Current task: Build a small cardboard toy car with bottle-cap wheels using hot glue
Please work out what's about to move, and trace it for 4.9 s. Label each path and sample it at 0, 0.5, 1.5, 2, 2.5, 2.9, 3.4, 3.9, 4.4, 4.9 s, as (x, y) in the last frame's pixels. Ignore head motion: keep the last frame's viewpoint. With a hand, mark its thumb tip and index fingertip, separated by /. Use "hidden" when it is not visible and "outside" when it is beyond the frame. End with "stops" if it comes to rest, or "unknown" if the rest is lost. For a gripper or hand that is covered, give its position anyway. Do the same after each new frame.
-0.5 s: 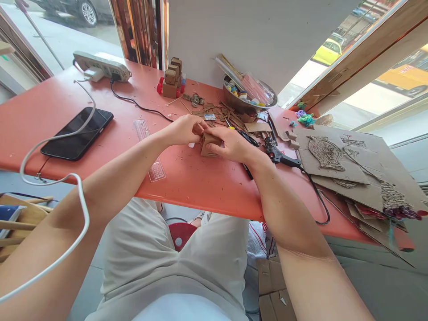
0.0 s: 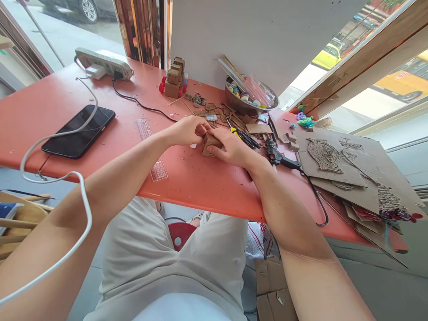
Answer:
cardboard toy car with white bottle-cap wheels: (202, 143) (204, 143) (221, 143) stops
cardboard strip with black lettering: (212, 144) (215, 144) (223, 119) stops
left hand: (197, 141)/(210, 135) (202, 141)/(213, 134) (211, 110)/(208, 111) (230, 122)/(215, 117) (222, 123)/(214, 114) (218, 123)/(211, 118) (223, 120)/(218, 121) (219, 121)/(216, 122) (223, 124)/(214, 124) (221, 121)/(211, 121)
right hand: (203, 149)/(196, 137) (205, 145)/(200, 134) (225, 120)/(220, 113) (226, 120)/(222, 121) (225, 122)/(228, 120) (224, 126)/(232, 123) (227, 121)/(232, 119) (222, 124)/(228, 120) (219, 122)/(227, 119) (216, 120)/(226, 119)

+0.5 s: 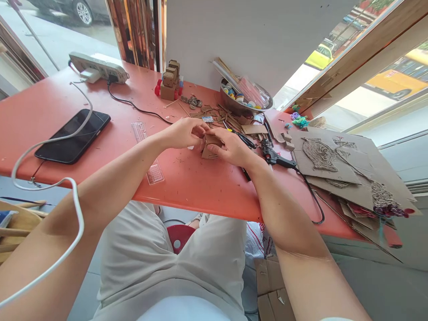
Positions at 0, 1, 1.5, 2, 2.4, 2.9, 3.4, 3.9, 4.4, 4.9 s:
cardboard toy car with white bottle-cap wheels: (201, 144) (216, 145) stops
cardboard strip with black lettering: (211, 145) (218, 121) (220, 125) (219, 125) (220, 126) (221, 123) (219, 126) (219, 126) (218, 124) (219, 122)
left hand: (198, 142)/(209, 135) (206, 113)/(203, 113) (224, 124)/(210, 119) (217, 124)/(209, 116) (213, 125)/(206, 120) (217, 121)/(213, 122) (214, 123)/(211, 124) (218, 125)/(209, 126) (216, 123)/(206, 123) (210, 118)/(211, 123)
right hand: (202, 147)/(196, 135) (220, 122)/(215, 115) (221, 121)/(217, 122) (220, 124)/(223, 122) (219, 128)/(227, 125) (221, 123)/(227, 121) (217, 126)/(223, 121) (214, 124)/(222, 121) (211, 122)/(221, 121) (212, 121)/(222, 120)

